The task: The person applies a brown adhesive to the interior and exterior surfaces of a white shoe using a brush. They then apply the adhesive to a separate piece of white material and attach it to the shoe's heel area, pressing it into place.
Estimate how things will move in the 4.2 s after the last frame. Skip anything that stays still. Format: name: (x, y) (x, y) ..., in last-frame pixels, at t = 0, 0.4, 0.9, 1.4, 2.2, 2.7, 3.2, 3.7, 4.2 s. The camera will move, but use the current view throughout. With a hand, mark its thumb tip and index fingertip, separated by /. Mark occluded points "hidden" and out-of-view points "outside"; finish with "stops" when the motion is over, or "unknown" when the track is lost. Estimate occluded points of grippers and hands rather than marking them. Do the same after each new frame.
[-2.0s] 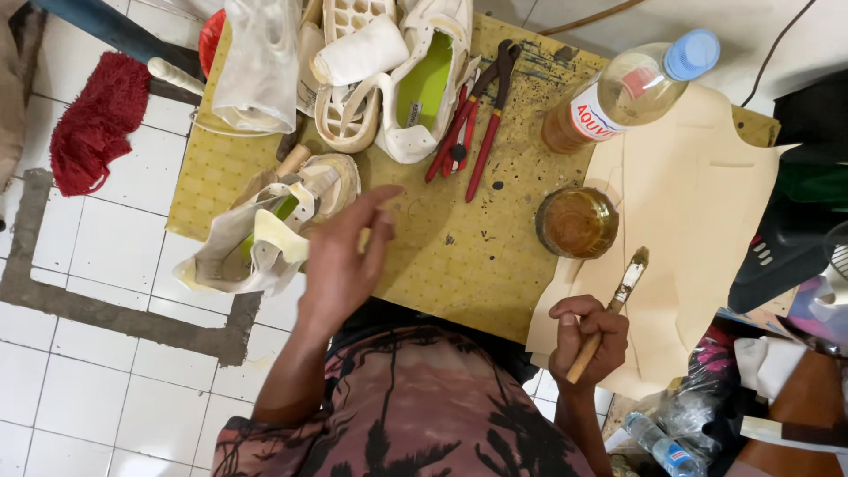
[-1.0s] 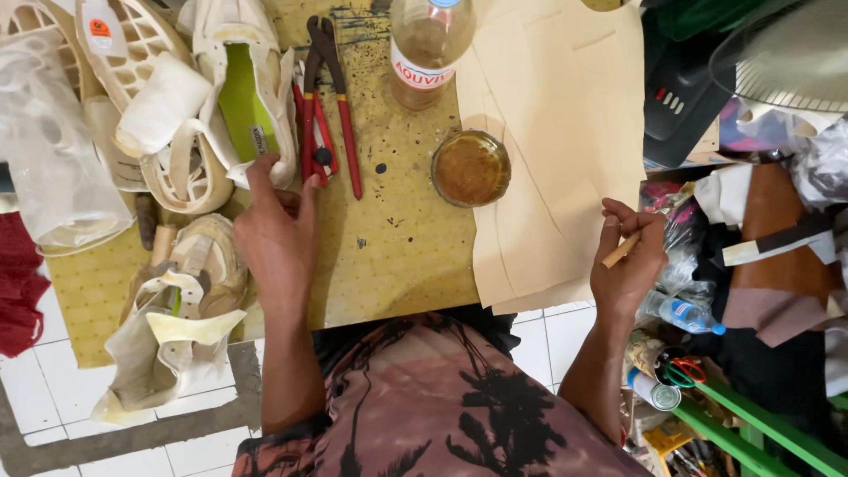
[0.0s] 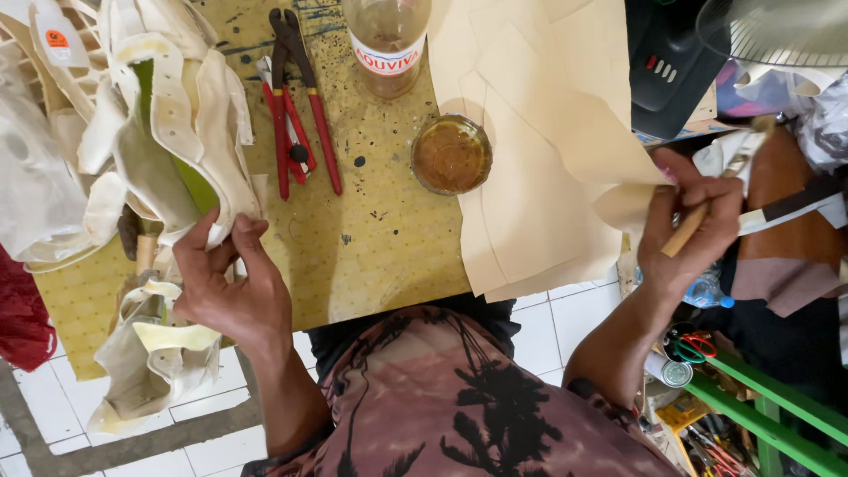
wooden-handled glue brush: (716, 189) (730, 183) (572, 195) (405, 288) (487, 223) (429, 212) (257, 301) (256, 321) (482, 263)
white shoe with green insole: (179, 122) (183, 171) (306, 230) (308, 230) (355, 151) (311, 142) (287, 165) stops
worn white shoe with yellowish strap: (162, 347) (162, 347) (162, 347) (162, 347) (134, 347) outside (27, 374) (67, 361) (186, 334)
long curved cream material piece: (616, 179) (589, 168) (524, 206) (521, 235) stops
small rounded cream material piece: hidden hidden hidden hidden hidden (140, 306) (140, 306) (213, 317) (406, 294)
left hand: (233, 225)/(218, 223) (238, 287)/(214, 293) (361, 335)/(342, 319) (311, 376)/(293, 362) (155, 412)/(122, 434) outside (88, 432)/(69, 475) (133, 415)/(118, 448) (216, 386)/(203, 417)
right hand: (674, 197)/(693, 213) (691, 201)/(695, 206) (541, 229)/(568, 228) (371, 348)/(390, 320) (426, 266)/(479, 286) (375, 254)/(416, 269) (237, 342)/(246, 344) (257, 363)/(250, 343) (428, 291)/(463, 284)

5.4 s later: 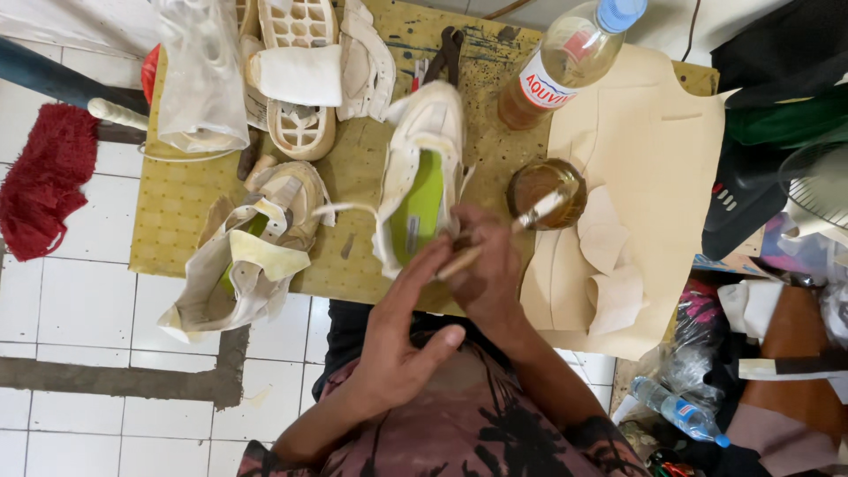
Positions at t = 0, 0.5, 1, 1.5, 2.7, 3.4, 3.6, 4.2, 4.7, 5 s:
wooden-handled glue brush: (507, 229) (505, 326) (507, 338) (498, 340) (602, 234) (625, 212) (595, 222) (588, 227) (632, 216) (615, 232)
white shoe with green insole: (421, 179) (436, 235) (441, 250) (441, 265) (432, 261) (370, 257) (375, 240) (384, 255) (392, 261) (403, 264)
left hand: (462, 334)/(447, 255) (417, 248)/(442, 233) (439, 272)/(451, 256) (455, 254)/(461, 266) (471, 359)/(462, 297) (335, 237)/(337, 195) (310, 254)/(296, 212) (277, 246)/(297, 207) (287, 251)/(320, 225) (297, 252)/(330, 231)
right hand: (447, 242)/(464, 228) (441, 318)/(468, 337) (449, 331)/(456, 364) (439, 351)/(468, 365) (516, 237)/(575, 262) (693, 269)/(639, 227) (603, 213)/(586, 221) (569, 212)/(570, 222) (644, 204)/(626, 216) (622, 214)/(606, 238)

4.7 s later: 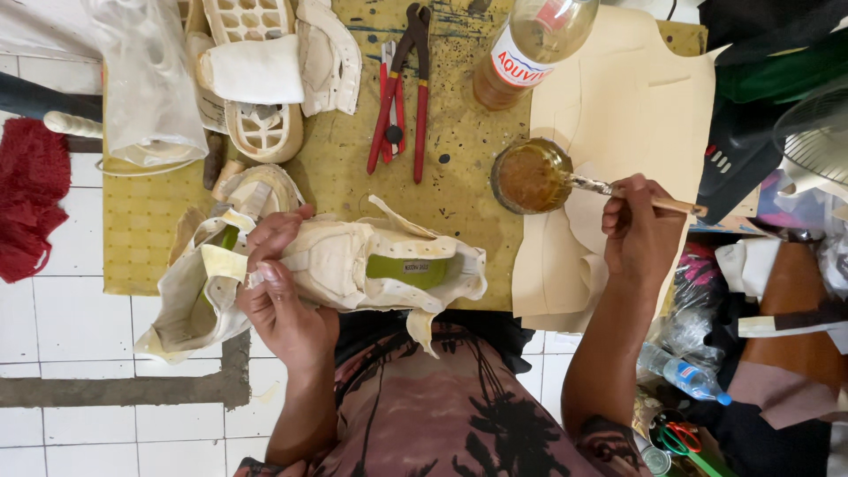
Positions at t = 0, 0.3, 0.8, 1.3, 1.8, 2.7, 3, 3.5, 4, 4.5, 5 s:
wooden-handled glue brush: (625, 193) (609, 211) (641, 200) (544, 298) (497, 306) (506, 324) (509, 328) (536, 329) (524, 334) (537, 344) (544, 338)
white shoe with green insole: (378, 265) (390, 267) (396, 268) (410, 277) (416, 307) (427, 333) (426, 338) (410, 343) (415, 350) stops
left hand: (262, 271)/(295, 239) (272, 271)/(307, 244) (281, 266)/(317, 241) (306, 258)/(343, 236) (350, 272)/(395, 246) (365, 263)/(413, 247) (370, 259)/(419, 245) (419, 250)/(464, 252) (441, 253)/(486, 259) stops
right hand: (637, 181)/(620, 194) (616, 192)/(600, 219) (672, 193)/(637, 199) (548, 319)/(544, 299) (479, 312)/(482, 301) (484, 326)/(491, 323) (482, 328)/(490, 328) (506, 331)/(516, 318) (494, 343)/(500, 330) (509, 347)/(520, 337) (516, 335)/(524, 325)

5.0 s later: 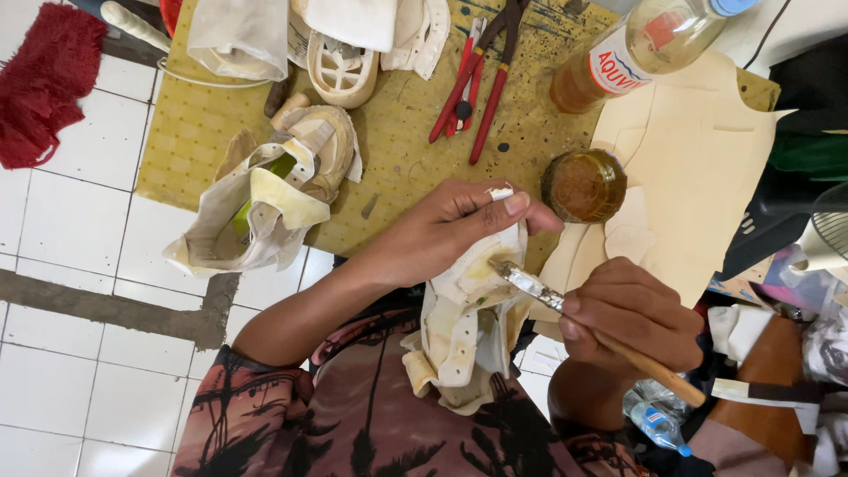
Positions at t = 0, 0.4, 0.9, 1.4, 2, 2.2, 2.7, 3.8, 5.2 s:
wooden-handled glue brush: (591, 327) (584, 326) (596, 335) (587, 332) (628, 342) (604, 339) (600, 338) (593, 337) (605, 348)
white shoe with green insole: (473, 305) (475, 307) (474, 311) (474, 314) (471, 315) (472, 315) (473, 316) (471, 315) (492, 286)
left hand: (526, 211)/(558, 234) (537, 212)/(567, 233) (542, 215)/(573, 233) (544, 216)/(576, 237) (544, 216)/(577, 241) (546, 219)/(579, 243) (550, 218)/(581, 246) (556, 221)/(586, 245) (487, 199)/(536, 205)
right hand: (562, 319)/(572, 311) (546, 323)/(559, 318) (556, 331)/(566, 321) (544, 326)/(553, 320) (579, 335)/(591, 323) (556, 341)/(567, 329) (550, 340)/(563, 327) (543, 331)/(554, 326) (585, 335)/(581, 323)

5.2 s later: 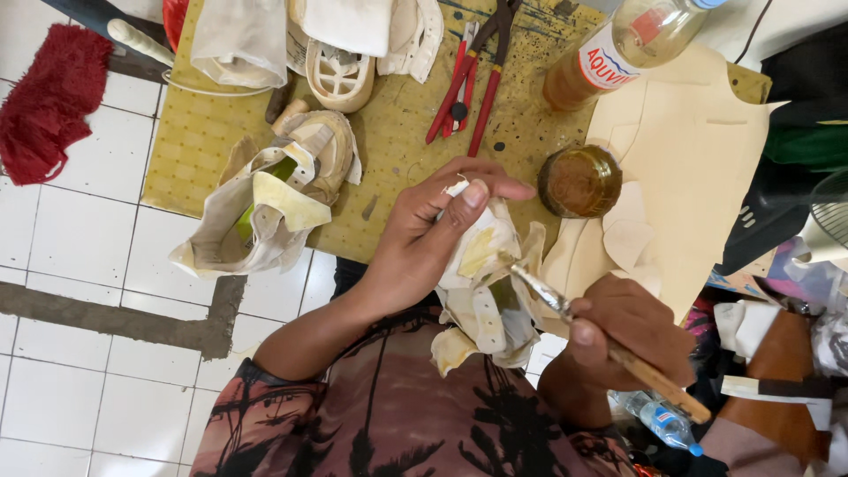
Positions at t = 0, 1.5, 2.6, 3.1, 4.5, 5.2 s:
wooden-handled glue brush: (603, 339) (534, 335) (579, 333) (583, 342) (639, 203) (681, 211)
white shoe with green insole: (488, 278) (509, 241) (509, 236) (508, 245) (434, 232) (464, 210)
left hand: (480, 194)/(529, 199) (402, 275)/(444, 239) (404, 293)/(443, 260) (401, 279)/(443, 244) (332, 238)/(339, 207) (368, 290)/(380, 267)
right hand: (583, 327)/(580, 317) (514, 335)/(522, 322) (564, 325)/(569, 318) (562, 334)/(560, 330) (623, 205)/(625, 203) (677, 199)/(674, 211)

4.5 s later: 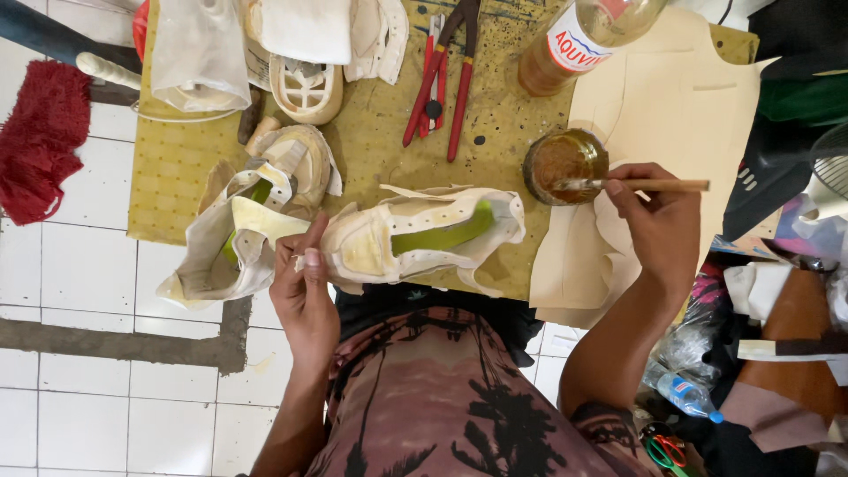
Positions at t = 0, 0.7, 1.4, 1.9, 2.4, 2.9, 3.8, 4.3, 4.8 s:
wooden-handled glue brush: (627, 184) (669, 189) (679, 232) (525, 308) (511, 300) (517, 288) (499, 270) (489, 275) (502, 277)
white shoe with green insole: (417, 238) (446, 213) (440, 209) (450, 210) (456, 213) (451, 211) (444, 207) stops
left hand: (313, 258)/(318, 224) (357, 305)/(367, 279) (371, 298)/(379, 280) (391, 311)/(401, 296) (404, 319)/(415, 305) (390, 312)/(404, 297) (363, 299)/(386, 287) stops
right hand: (610, 188)/(612, 185) (663, 178)/(662, 190) (723, 227)/(690, 226) (515, 313)/(517, 301) (490, 300)/(492, 295) (505, 288)/(500, 280) (477, 279)/(480, 274) (467, 288)/(471, 283) (482, 289)/(483, 283)

